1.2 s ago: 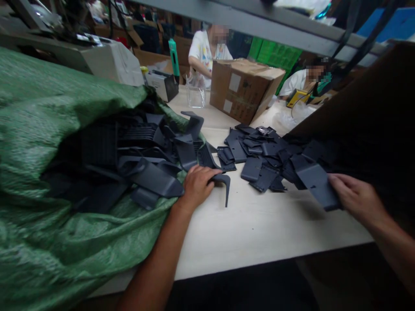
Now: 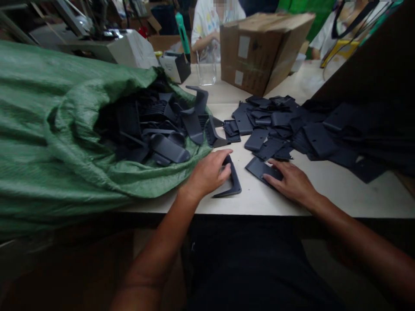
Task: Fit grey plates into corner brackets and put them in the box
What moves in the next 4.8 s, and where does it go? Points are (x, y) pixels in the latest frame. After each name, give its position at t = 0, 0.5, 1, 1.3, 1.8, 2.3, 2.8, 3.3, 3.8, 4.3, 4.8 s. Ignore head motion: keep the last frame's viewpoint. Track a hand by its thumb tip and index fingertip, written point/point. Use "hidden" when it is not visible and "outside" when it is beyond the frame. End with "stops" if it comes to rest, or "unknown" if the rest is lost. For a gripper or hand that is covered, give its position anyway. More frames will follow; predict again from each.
grey corner bracket: (232, 181) (234, 178) (233, 195) (230, 199) (227, 178) (230, 171) (231, 170) (232, 168) (232, 170) stops
grey plate with keyhole: (264, 171) (265, 173) (282, 176) (269, 178) (242, 172) (242, 165) (242, 165) (243, 165) (244, 164) (243, 166) (241, 167)
left hand: (228, 165)/(234, 154) (244, 168)/(236, 171) (215, 193)/(236, 170) (195, 178)/(231, 167) (207, 153)/(237, 152) (211, 148)/(239, 148) (216, 143)/(240, 148) (217, 141)/(241, 147) (218, 143)/(242, 147) (217, 144)/(239, 148) (217, 146)/(239, 150)
right hand: (265, 175)/(267, 162) (267, 185)/(266, 169) (287, 181)/(273, 163) (272, 199)/(266, 164) (247, 188)/(241, 165) (247, 179)/(242, 162) (246, 181)/(241, 164) (246, 181)/(241, 163) (248, 180)/(243, 162) (246, 183)/(241, 165) (246, 184)/(241, 167)

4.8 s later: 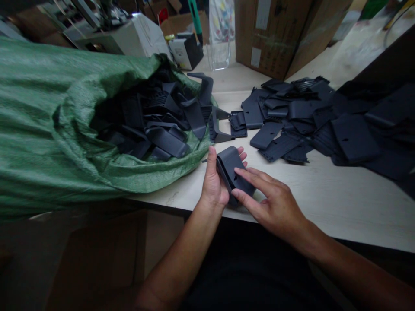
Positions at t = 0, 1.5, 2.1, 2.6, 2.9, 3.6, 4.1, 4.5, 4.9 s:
grey corner bracket: (224, 175) (225, 175) (218, 181) (216, 178) (221, 176) (217, 172) (227, 179) (228, 181) (266, 171)
grey plate with keyhole: (235, 171) (246, 186) (237, 190) (237, 191) (241, 185) (239, 178) (256, 184) (251, 174) (287, 162)
left hand: (209, 145)/(237, 150) (219, 151)/(221, 155) (208, 149)/(212, 160) (208, 147)/(211, 153) (226, 152)/(224, 166) (219, 156)/(210, 172) (236, 179)/(225, 190) (237, 176)/(234, 183) (280, 174)/(270, 178)
right hand: (238, 191)/(236, 171) (230, 193)/(235, 187) (218, 200)/(228, 190) (242, 180)/(244, 184) (246, 167)/(250, 184) (234, 145)/(259, 166) (260, 133)/(253, 166) (283, 132)/(264, 144) (317, 136)/(288, 156)

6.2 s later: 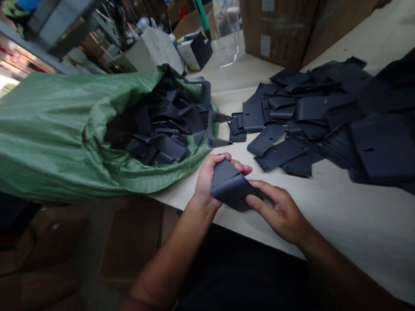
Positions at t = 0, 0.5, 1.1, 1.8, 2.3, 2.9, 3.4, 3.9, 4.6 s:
grey corner bracket: (224, 175) (215, 181) (215, 174) hidden hidden (193, 188) (201, 190) (200, 188) (182, 188)
grey plate with keyhole: (239, 194) (228, 202) (217, 198) hidden hidden (194, 204) (200, 208) (200, 205) (183, 206)
small thin screwdriver: hidden hidden hidden hidden hidden (233, 149) (198, 208) (202, 205) (194, 198)
left hand: (228, 157)/(230, 160) (219, 164)/(221, 166) (180, 196)/(223, 179) unknown
right hand: (245, 200)/(239, 184) (236, 202)/(227, 193) (227, 201)/(218, 195) unknown

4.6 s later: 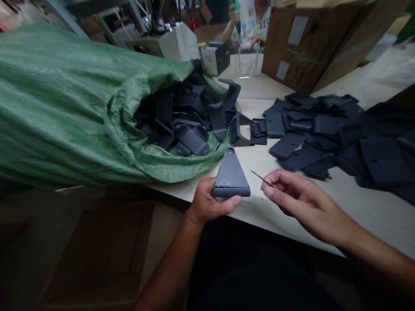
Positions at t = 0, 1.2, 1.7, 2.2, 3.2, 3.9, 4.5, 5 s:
grey corner bracket: (231, 174) hidden hidden (215, 165) (239, 208) (236, 202) (245, 209) (268, 183)
grey plate with keyhole: (231, 192) hidden hidden (219, 189) (245, 222) (256, 220) (266, 207) (264, 217)

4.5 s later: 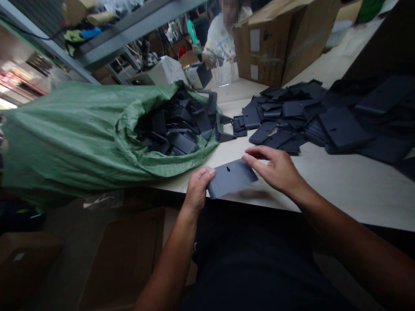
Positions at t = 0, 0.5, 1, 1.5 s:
grey corner bracket: (217, 181) (230, 158) (210, 180) (167, 216)
grey plate with keyhole: (233, 177) (230, 184) (217, 193) (174, 219)
left hand: (215, 168)/(211, 180) (207, 163)/(219, 171) (203, 166)/(208, 166) (156, 205)/(163, 212)
right hand: (244, 158)/(244, 158) (232, 183)/(225, 179) (210, 191)/(214, 190) (172, 215)/(175, 209)

